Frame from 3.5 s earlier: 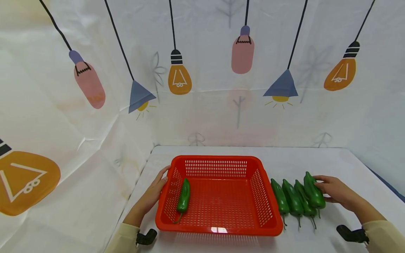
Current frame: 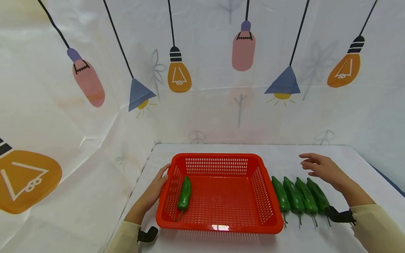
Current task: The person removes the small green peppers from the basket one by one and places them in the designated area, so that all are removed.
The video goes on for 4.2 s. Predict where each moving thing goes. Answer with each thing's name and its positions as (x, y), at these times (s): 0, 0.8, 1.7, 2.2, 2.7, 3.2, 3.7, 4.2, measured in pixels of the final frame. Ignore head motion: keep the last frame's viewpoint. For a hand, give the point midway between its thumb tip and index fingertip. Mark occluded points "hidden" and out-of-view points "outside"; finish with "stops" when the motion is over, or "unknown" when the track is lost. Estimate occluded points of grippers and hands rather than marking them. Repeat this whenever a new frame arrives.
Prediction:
right hand: (304, 162) (282, 151) (260, 145) (252, 146) (238, 151) (228, 153) (218, 159) (211, 164)

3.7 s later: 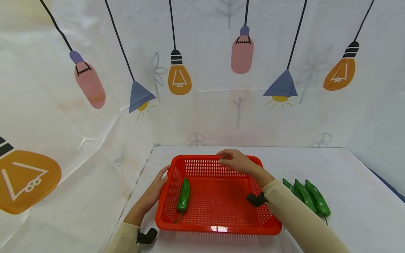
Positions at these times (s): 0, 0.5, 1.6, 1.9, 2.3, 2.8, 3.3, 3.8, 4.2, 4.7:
small green pepper: (184, 195) (184, 195) (184, 195) (184, 195) (184, 195) (184, 195) (184, 196) (185, 196) (188, 194) (194, 191)
right hand: (218, 160) (211, 166) (197, 178) (193, 182) (190, 185) (188, 187) (185, 188) (185, 189) (187, 186) (192, 183)

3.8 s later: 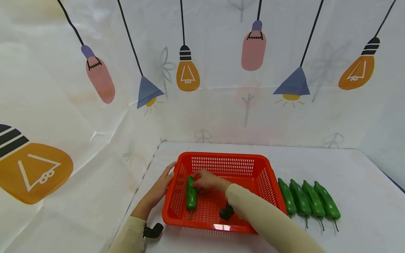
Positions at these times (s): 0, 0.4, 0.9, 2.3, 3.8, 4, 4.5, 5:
small green pepper: (191, 193) (194, 191) (200, 189) (215, 181) (239, 174) (243, 174) (252, 172) (261, 173)
right hand: (191, 185) (193, 183) (198, 181) (211, 172) (236, 163) (240, 162) (249, 161) (259, 161)

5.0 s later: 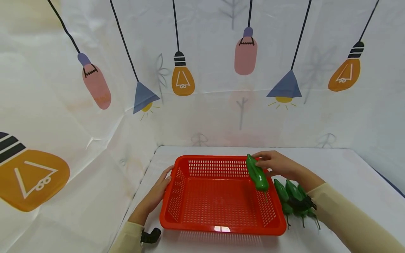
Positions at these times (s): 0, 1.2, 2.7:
small green pepper: (257, 174) (282, 179) (312, 187)
right hand: (255, 162) (281, 168) (315, 177)

